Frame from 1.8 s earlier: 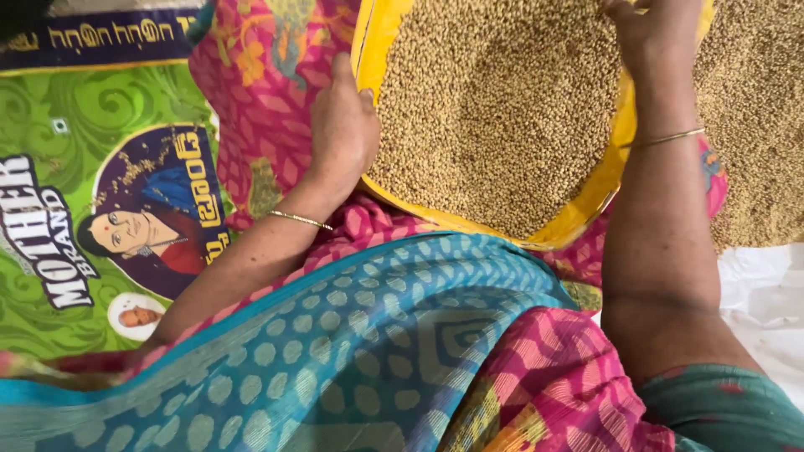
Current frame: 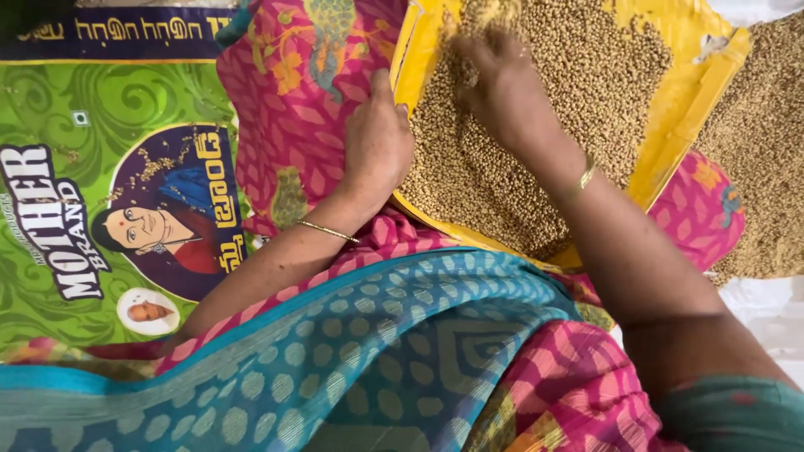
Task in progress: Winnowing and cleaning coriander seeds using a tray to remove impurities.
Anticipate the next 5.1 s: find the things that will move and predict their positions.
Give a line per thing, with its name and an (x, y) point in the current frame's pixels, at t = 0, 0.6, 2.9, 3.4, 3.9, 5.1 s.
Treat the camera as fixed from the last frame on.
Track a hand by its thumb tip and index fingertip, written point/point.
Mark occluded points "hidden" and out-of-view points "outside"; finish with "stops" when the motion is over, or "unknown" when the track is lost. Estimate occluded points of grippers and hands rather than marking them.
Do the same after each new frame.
right hand: (463, 95)/(460, 36) outside/(506, 10) unknown

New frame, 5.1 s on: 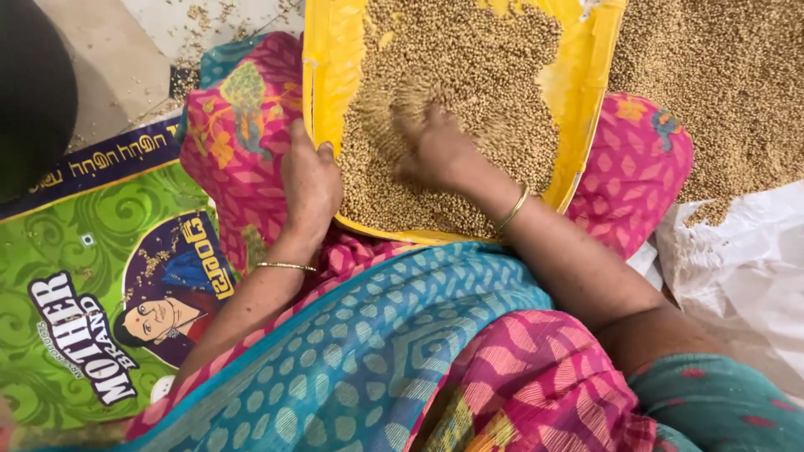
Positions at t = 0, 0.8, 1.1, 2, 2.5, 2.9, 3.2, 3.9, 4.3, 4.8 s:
yellow winnowing tray of coriander seeds: (455, 94) (455, 98) (457, 99) (456, 106) stops
right hand: (398, 173)/(400, 112) (482, 82)/(479, 78) (485, 77)/(486, 76) (463, 143)/(460, 133) (546, 18)/(566, 3) (509, 122)/(507, 112) (530, 102)/(528, 97) (561, 103)/(562, 102) (535, 124)/(531, 121) (548, 89)/(550, 82)

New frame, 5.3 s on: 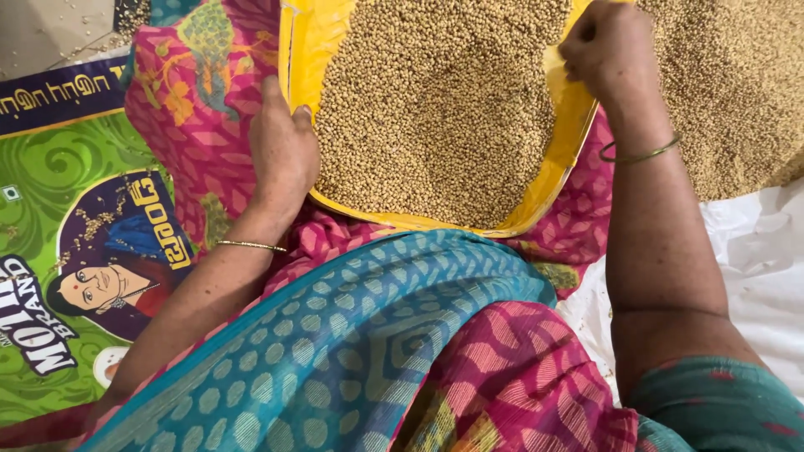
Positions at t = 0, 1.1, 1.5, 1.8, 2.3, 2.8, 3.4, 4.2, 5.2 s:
yellow winnowing tray of coriander seeds: (443, 82) (437, 79) (439, 77) (443, 78) (451, 71) (452, 70) (454, 75) (471, 78) (450, 75)
left hand: (303, 108)/(286, 88) (294, 108)/(276, 86) (296, 109)/(275, 87) (299, 112)/(273, 88) (302, 118)/(285, 93) (303, 114)/(284, 90) (306, 112)/(289, 91) (320, 108)/(298, 80) (318, 110)/(296, 89)
right hand: (571, 45)/(571, 42) outside outside (497, 7)/outside (347, 136)/(341, 90) (529, 57)/(526, 24) (571, 79)/(595, 39) (570, 95)/(591, 55) (556, 90)/(577, 56)

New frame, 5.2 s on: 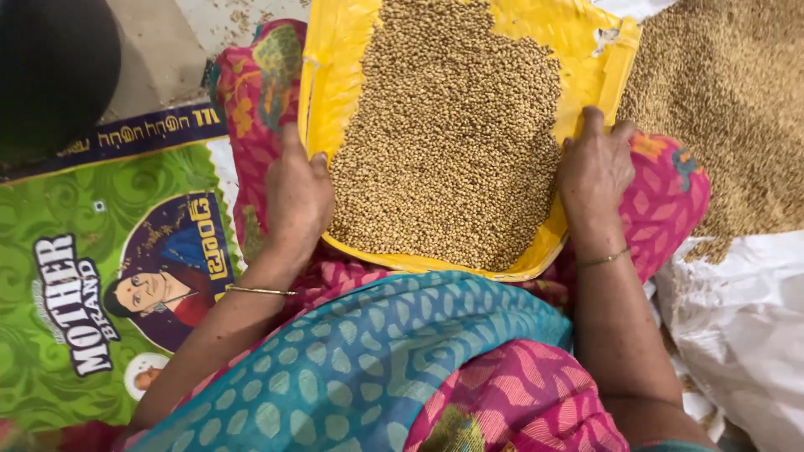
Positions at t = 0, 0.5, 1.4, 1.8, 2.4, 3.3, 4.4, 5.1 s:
right hand: (571, 142)/(591, 109) (514, 152)/(514, 143) (550, 181)/(553, 173) (544, 183)/(543, 180) (526, 185)/(523, 181) (495, 123)/(497, 124) (468, 134)/(458, 135) (418, 112)/(421, 109)

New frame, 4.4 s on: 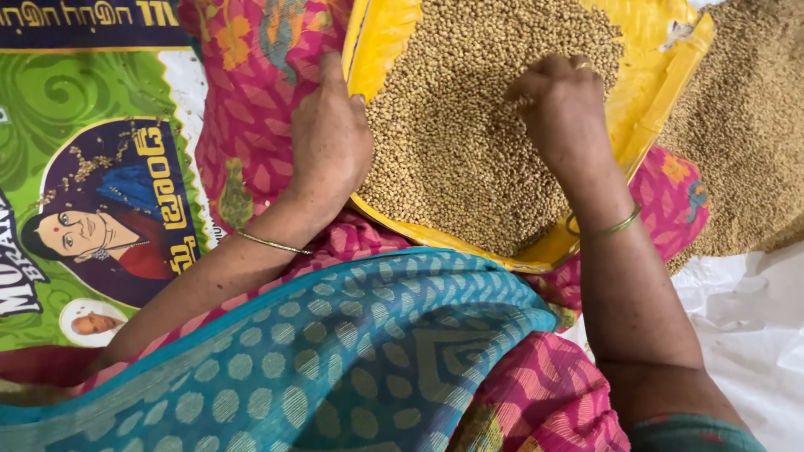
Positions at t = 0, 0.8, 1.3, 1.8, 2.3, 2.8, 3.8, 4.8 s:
yellow winnowing tray of coriander seeds: (505, 107) (504, 102) (507, 93) (523, 104) (520, 103) (516, 99) (512, 99) (508, 102)
right hand: (516, 109)/(507, 107) (469, 70)/(474, 67) outside (467, 131)/(463, 120) (518, 68)/(520, 61) (444, 118)/(448, 116) (463, 100)/(469, 98) (419, 127)/(414, 114)

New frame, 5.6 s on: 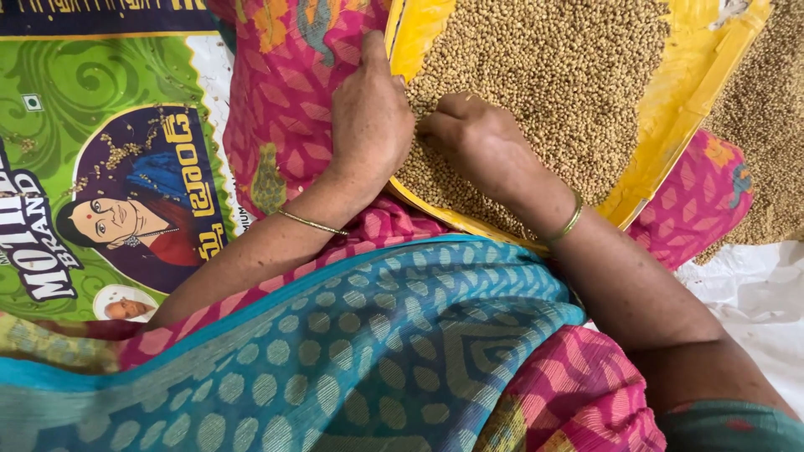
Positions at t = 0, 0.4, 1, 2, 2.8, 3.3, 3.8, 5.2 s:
yellow winnowing tray of coriander seeds: (550, 88) (551, 90) (547, 93) (555, 94) (567, 93) stops
left hand: (397, 79)/(375, 40) (396, 79)/(376, 37) (398, 79)/(381, 39) (402, 85)/(391, 54) (414, 94)/(402, 62) stops

